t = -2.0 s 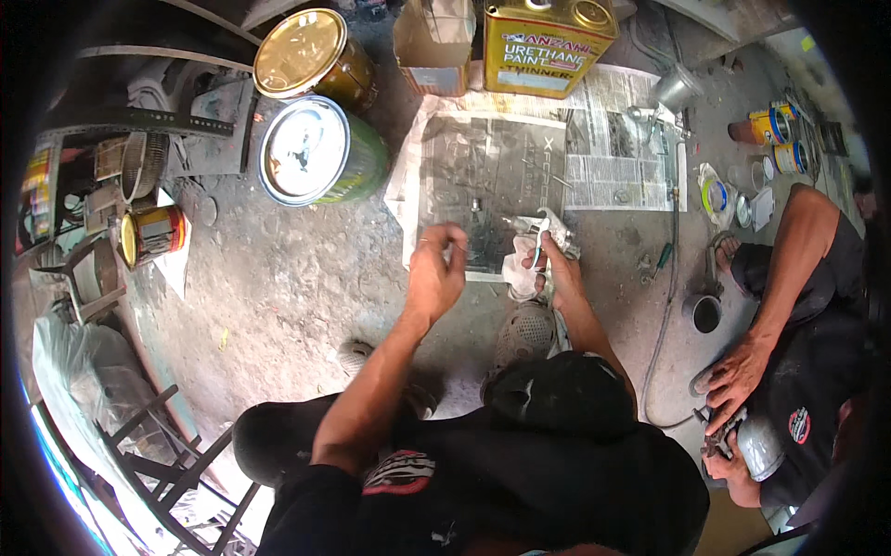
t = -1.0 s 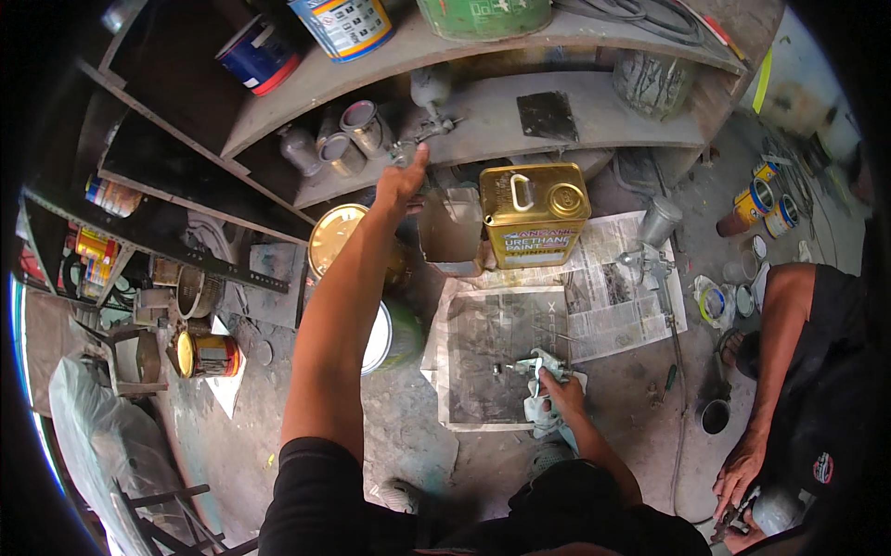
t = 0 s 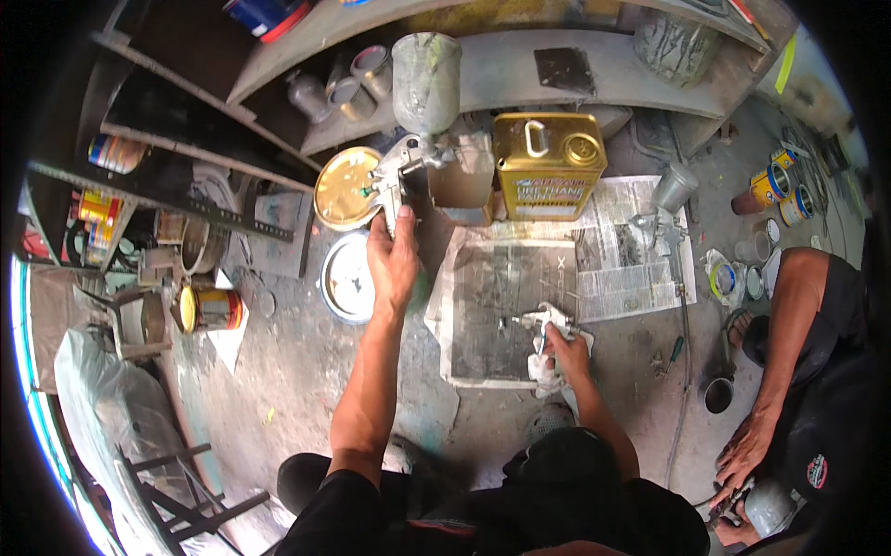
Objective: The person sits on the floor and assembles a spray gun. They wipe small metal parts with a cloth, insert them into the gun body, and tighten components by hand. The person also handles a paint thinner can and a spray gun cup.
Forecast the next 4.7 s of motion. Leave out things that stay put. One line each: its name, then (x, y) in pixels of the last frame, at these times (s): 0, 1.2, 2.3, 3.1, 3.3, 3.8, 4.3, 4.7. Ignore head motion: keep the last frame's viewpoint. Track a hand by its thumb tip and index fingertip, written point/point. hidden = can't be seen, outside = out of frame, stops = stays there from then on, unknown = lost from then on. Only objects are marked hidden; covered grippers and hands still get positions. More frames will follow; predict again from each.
spray gun with grey cup: (415, 132) (347, 259) (366, 262) (399, 252) (414, 232) (402, 107) (456, 102) (459, 78)
metal spray gun body without cup: (544, 324) (554, 321) (566, 355) (569, 341) (571, 345) (560, 339) stops
left hand: (405, 206)/(408, 220) (389, 312)/(390, 309) (398, 315)/(406, 308) (410, 311)/(409, 307) (407, 298)/(408, 299) (402, 174)/(411, 193) (423, 168)/(407, 170) (408, 121)/(414, 134)
right hand: (549, 326)/(549, 338) (557, 321)/(555, 332) (584, 337)/(558, 357) (591, 325)/(557, 344) (581, 337)/(562, 351) (561, 340)/(555, 348) stops

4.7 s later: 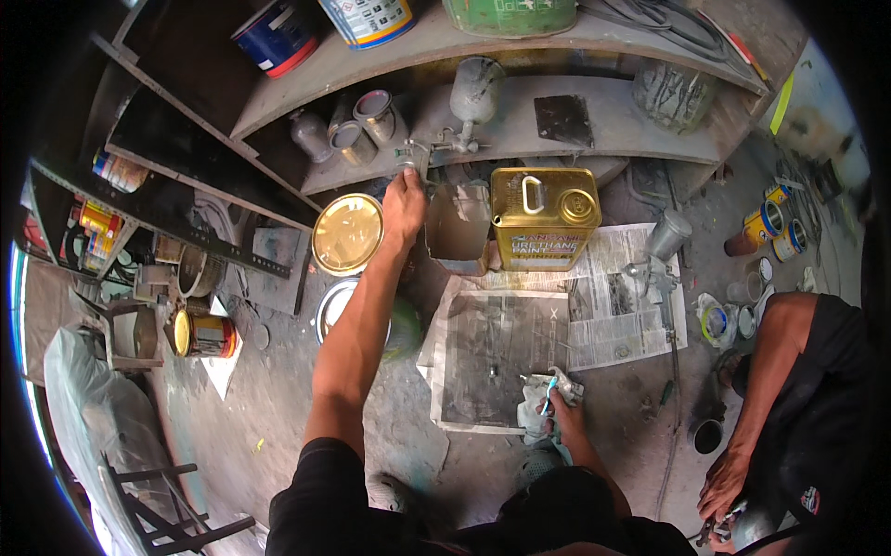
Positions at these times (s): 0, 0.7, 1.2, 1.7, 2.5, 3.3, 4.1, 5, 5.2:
metal spray gun body without cup: (551, 388) (549, 390) (548, 381) (542, 402) (489, 408) (485, 410) (474, 409) (488, 417) (484, 418)
left hand: (409, 170)/(414, 182) (382, 217)/(374, 204) (314, 478)/(333, 470) (503, 436)/(518, 397) (449, 349)/(461, 345) (481, 378)/(508, 392) (456, 377)/(488, 380) (490, 405)/(485, 393) (495, 407)/(486, 399)
right hand: (554, 390)/(549, 395) (553, 394)/(547, 399) (541, 392)/(539, 405) (531, 395)/(527, 410) (472, 419)/(481, 410) (475, 429)/(504, 395) (602, 346)/(611, 337) (629, 416)/(640, 405) (634, 418)/(648, 408)

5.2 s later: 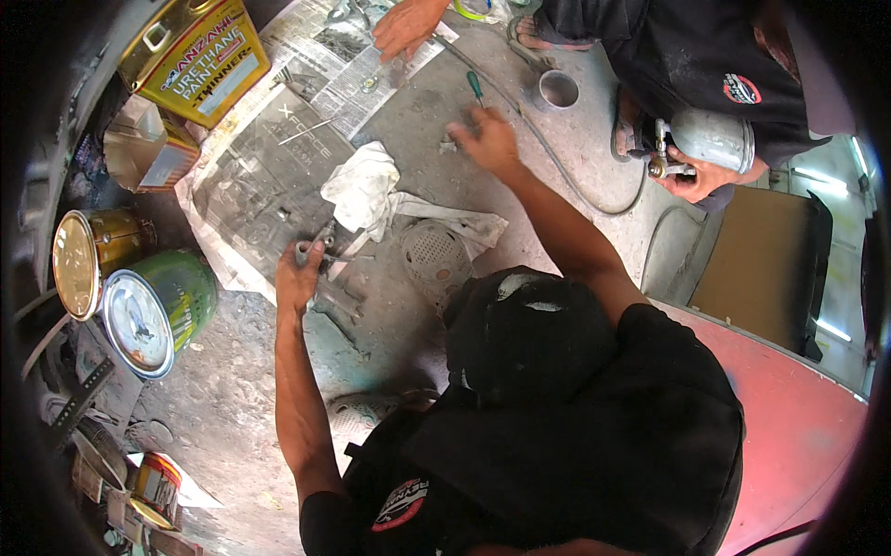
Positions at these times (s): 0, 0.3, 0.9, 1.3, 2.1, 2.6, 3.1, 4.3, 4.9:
metal spray gun body without cup: (326, 264) (305, 254) (280, 252) (275, 262) (285, 265) (291, 279) (325, 249) (317, 252) (317, 252)
small metal air cap: hidden (496, 108) (324, 186) (299, 221) (311, 216) (325, 199) (320, 171) hidden hidden
left hand: (321, 244)/(310, 248) (294, 229)/(297, 227) (283, 232)/(280, 243) (280, 239)/(278, 250) (303, 247)/(283, 248) (278, 235)/(294, 247) (318, 230)/(298, 241) (124, 160)/(127, 167) (142, 173)/(140, 171)
right hand: (464, 130)/(468, 111) (488, 128)/(486, 119) (335, 199)/(316, 172) (309, 232)/(280, 209) (311, 223)/(314, 215) (320, 219)/(300, 187) (319, 192)/(318, 153) (350, 147)/(355, 147) (401, 144)/(407, 146)

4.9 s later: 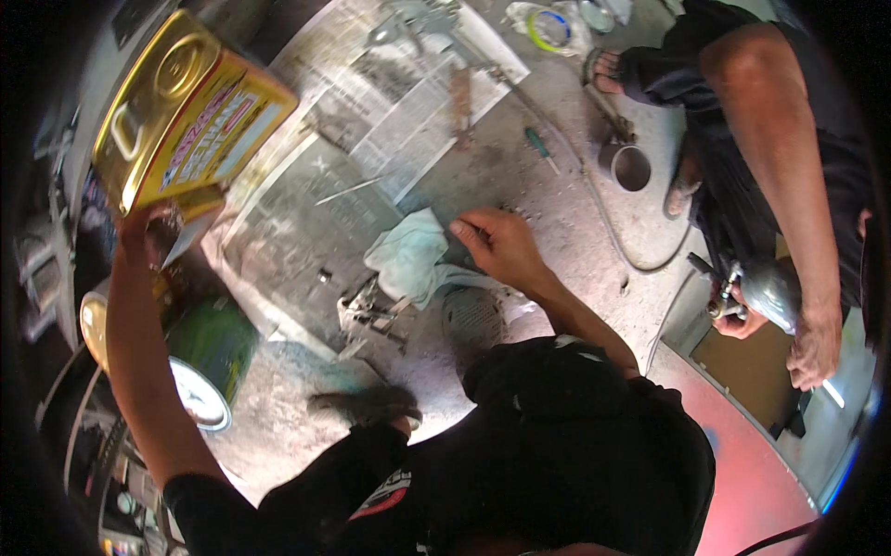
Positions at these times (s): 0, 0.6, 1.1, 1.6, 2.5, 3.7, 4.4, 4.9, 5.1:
white cloth rag: (411, 259) (411, 259) (426, 246) (468, 230) (473, 259) stops
small metal air cap: hidden hidden hidden hidden hidden (273, 319) (194, 329) (209, 324) (217, 279)
left hand: (162, 201)/(160, 197) (170, 198)/(167, 185) (171, 190)/(166, 179) (171, 191)/(165, 181) (139, 162)/(134, 171) (293, 324)/(282, 300) (208, 342)/(213, 335) (199, 337)/(203, 318) (202, 297)/(211, 278)
right hand: (458, 229)/(463, 226) (457, 232)/(460, 229) (466, 255)/(460, 239) (486, 245)/(479, 222) (484, 221)/(480, 207) (392, 32)/(401, 34) unknown

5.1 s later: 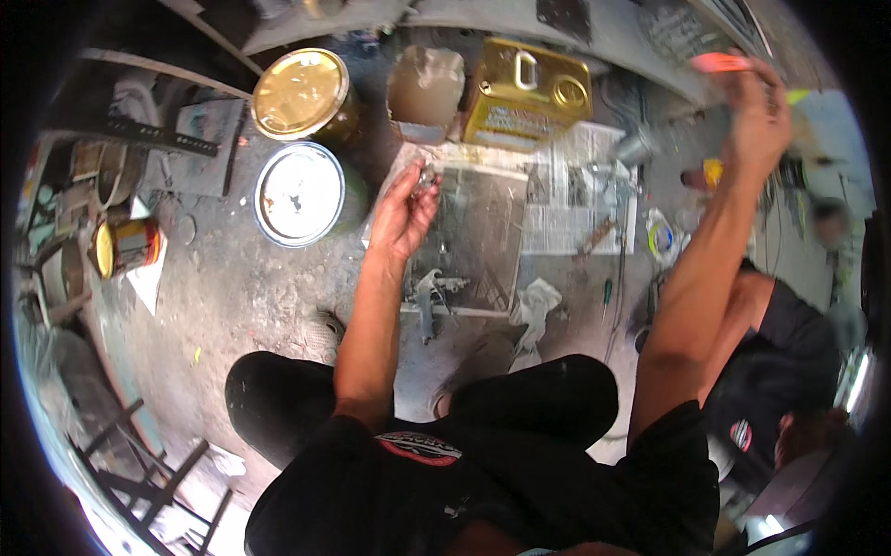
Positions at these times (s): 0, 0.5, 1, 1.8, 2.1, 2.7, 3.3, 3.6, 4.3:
small metal air cap: (425, 177) (444, 183) (461, 188) (489, 197) (461, 200) (468, 203) (471, 205) (462, 203) (446, 176)
red and yellow toothbrush: (727, 64) (460, 239) (447, 206) (501, 250) (463, 238) (460, 236) (464, 234) (456, 233) (627, 526)
left hand: (404, 172)/(420, 172) (431, 174)/(442, 179) (402, 176)/(412, 172) (465, 193)/(481, 199) (446, 197)/(458, 200) (452, 201)/(465, 200) (457, 201)/(469, 203) (448, 199)/(462, 201) (441, 177)/(455, 171)
right hand: (742, 61)/(739, 53) (506, 250)/(502, 233) (448, 204)/(458, 195) (529, 257)/(526, 238) (484, 227)/(483, 214) (484, 231)/(481, 212) (487, 228)/(485, 207) (478, 231)/(477, 214) (630, 482)/(650, 479)

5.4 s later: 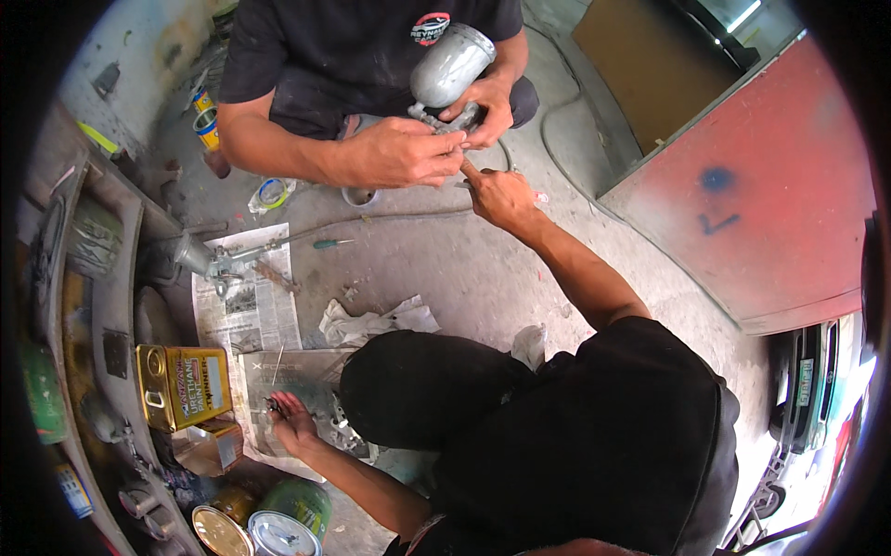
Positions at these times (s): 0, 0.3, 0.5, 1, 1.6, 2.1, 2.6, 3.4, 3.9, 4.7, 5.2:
small metal air cap: (274, 406) (270, 408) (272, 406) (271, 407) (272, 409) (279, 419) (284, 406) (236, 458) (236, 444) stops
red and yellow toothbrush: (536, 197) (528, 201) (535, 204) (531, 204) (524, 193) (508, 204) (399, 304) (229, 470) (229, 450) (231, 449) (238, 451)
left hand: (267, 409)/(271, 398) (265, 410)/(270, 398) (264, 409)/(270, 397) (265, 412)/(269, 401) (264, 417)/(269, 404) (271, 424)/(276, 413) (274, 413)/(278, 400) (243, 467)/(236, 456) (243, 453)/(239, 446) stops
right hand: (477, 190)/(461, 151) (465, 196)/(461, 152) (468, 196)/(475, 152) (465, 196)/(467, 151) (447, 182)/(457, 134) (451, 208)/(462, 167) (449, 202)/(456, 172) (240, 457)/(225, 468) (241, 440)/(227, 449) (246, 436)/(229, 449) (251, 439)/(237, 450)

